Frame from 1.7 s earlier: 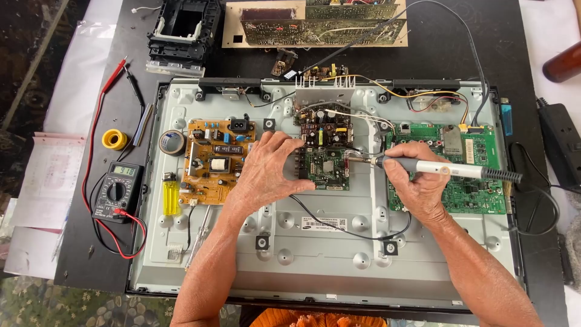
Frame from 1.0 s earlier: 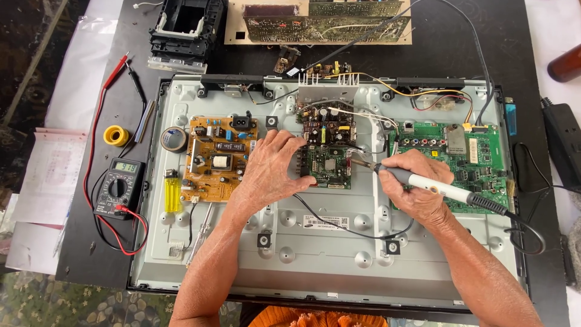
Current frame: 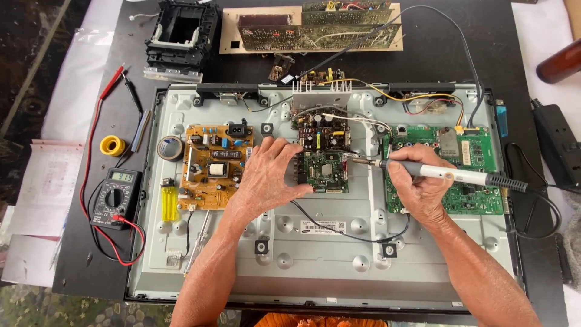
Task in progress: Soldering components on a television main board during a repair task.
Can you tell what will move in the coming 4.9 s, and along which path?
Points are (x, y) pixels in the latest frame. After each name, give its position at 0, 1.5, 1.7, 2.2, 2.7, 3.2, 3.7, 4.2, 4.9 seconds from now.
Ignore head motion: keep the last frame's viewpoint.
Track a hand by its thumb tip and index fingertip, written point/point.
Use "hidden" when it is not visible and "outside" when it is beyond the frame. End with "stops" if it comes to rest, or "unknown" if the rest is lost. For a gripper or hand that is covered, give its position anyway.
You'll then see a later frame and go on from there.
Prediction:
white and grey soldering iron: (432, 171) (409, 181) (405, 182) (405, 181) (409, 164) (417, 158) (415, 163) stops
right hand: (392, 156)/(393, 157) (367, 168)/(371, 165) (364, 169)/(368, 166) (364, 170)/(369, 167) (370, 162)/(370, 159) (380, 155)/(378, 154) (376, 160)/(375, 158) stops

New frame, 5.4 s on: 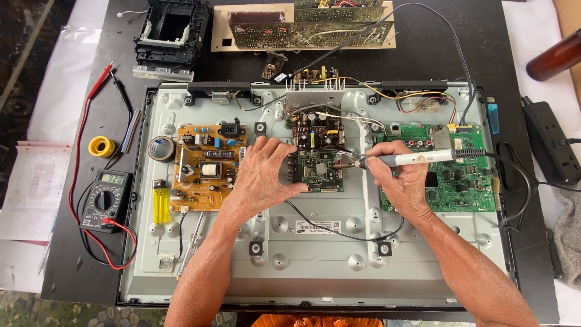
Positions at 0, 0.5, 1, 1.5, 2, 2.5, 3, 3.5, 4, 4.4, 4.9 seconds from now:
white and grey soldering iron: (408, 159) (408, 162) (404, 159) (410, 166) (393, 196) (387, 202) (396, 213) (407, 166) (411, 153) stops
right hand: (369, 157)/(369, 154) (368, 158)/(368, 154) (366, 159)/(365, 155) (372, 162)/(371, 159) (354, 179)/(357, 178) (349, 184)/(353, 181) (359, 192)/(360, 191) (369, 160)/(368, 160) (375, 155)/(372, 154) stops

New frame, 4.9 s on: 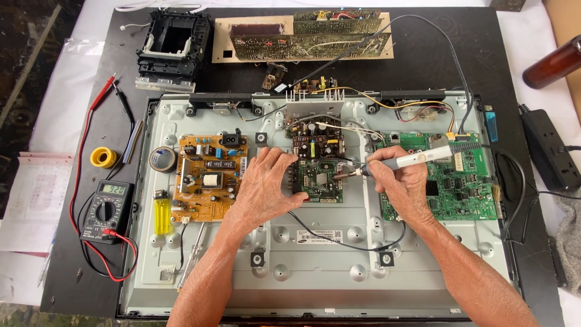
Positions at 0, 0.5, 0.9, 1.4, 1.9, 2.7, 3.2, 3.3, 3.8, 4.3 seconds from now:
white and grey soldering iron: (407, 161) (411, 171) (394, 212) (393, 182) (375, 166) (399, 163) (402, 158) stops
right hand: (371, 164)/(369, 162) (370, 170)/(368, 168) (354, 194)/(356, 194) (355, 176)/(356, 178) (340, 167)/(343, 167) (360, 162)/(359, 166) (367, 159)/(365, 161) stops

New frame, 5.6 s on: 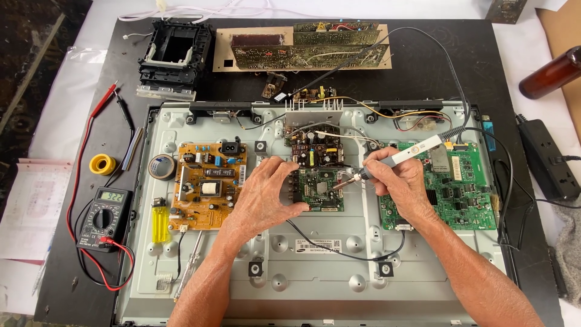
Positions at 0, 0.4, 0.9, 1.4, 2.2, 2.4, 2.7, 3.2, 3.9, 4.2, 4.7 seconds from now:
white and grey soldering iron: (401, 157) (400, 159) (397, 159) (401, 162) (423, 174) (420, 166) (420, 168) (423, 183) (429, 180) (427, 180) (436, 175)
left hand: (300, 208)/(297, 169) (305, 204)/(296, 169) (321, 198)/(317, 195) (325, 194)/(319, 193) (331, 189)/(332, 191) (336, 189)/(335, 189) (332, 190)/(331, 183) (330, 188)/(327, 190) (308, 219)/(300, 175) (296, 209)/(297, 172) (310, 209)/(299, 168)
right hand: (370, 164)/(368, 165) (368, 165)/(366, 166) (365, 164)/(364, 165) (367, 167)/(365, 167) (394, 179)/(386, 173) (397, 170)/(385, 166) (399, 168)/(387, 165) (388, 185)/(385, 177) (386, 169)/(388, 167) (387, 168)/(387, 167) (397, 162)/(397, 161)

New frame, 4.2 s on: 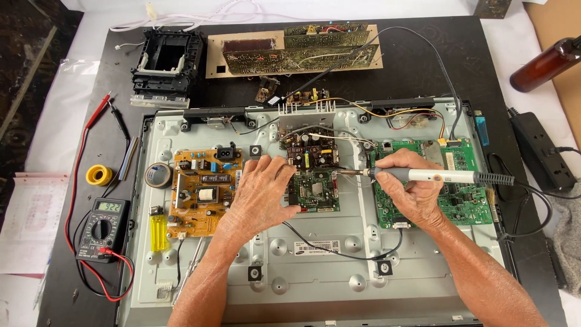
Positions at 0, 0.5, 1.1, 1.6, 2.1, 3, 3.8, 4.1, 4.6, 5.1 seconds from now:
white and grey soldering iron: (419, 175) (428, 170) (406, 174) (398, 177) (397, 177) (399, 173) (403, 167) (412, 164) (447, 149) (438, 150)
left hand: (292, 209)/(292, 173) (306, 209)/(294, 169) (318, 194)/(315, 187) (310, 191)/(311, 192) (310, 186)/(309, 189) (311, 181)/(310, 188) (311, 183)/(312, 171) (291, 173)/(299, 161) stops
right hand: (380, 166)/(380, 165) (389, 159)/(390, 158) (373, 182)/(369, 171) (367, 184)/(365, 173) (367, 183)/(364, 171) (369, 181)/(369, 170) (380, 172)/(373, 163) (387, 168)/(381, 161) (424, 143)/(416, 137) (410, 147)/(404, 142)

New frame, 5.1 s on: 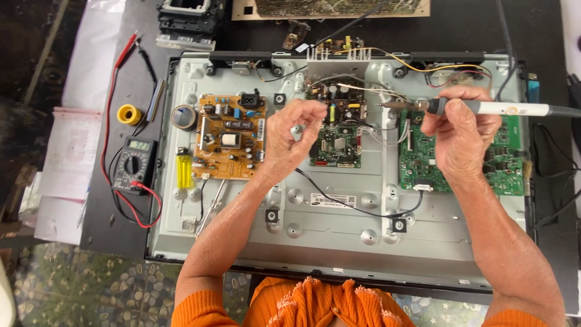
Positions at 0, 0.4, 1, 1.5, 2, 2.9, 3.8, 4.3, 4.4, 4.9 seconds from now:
white and grey soldering iron: (483, 107) (492, 104) (549, 137) outside (453, 99) (549, 135) (547, 148) stops
left hand: (316, 117)/(324, 108) (321, 121)/(328, 109) (314, 140)/(321, 134) (309, 134)/(316, 127) (295, 125)/(296, 118) (298, 130)/(293, 119) (305, 134)/(306, 128) (316, 144)/(310, 125) stops
right hand: (451, 101)/(445, 97) (468, 96)/(460, 94) (526, 110)/(494, 105) (577, 112)/(555, 97) (400, 95)/(406, 77) (490, 128)/(496, 108) (497, 125)/(500, 132) (492, 125)/(495, 130) (493, 125)/(496, 130) (496, 126)/(497, 130)

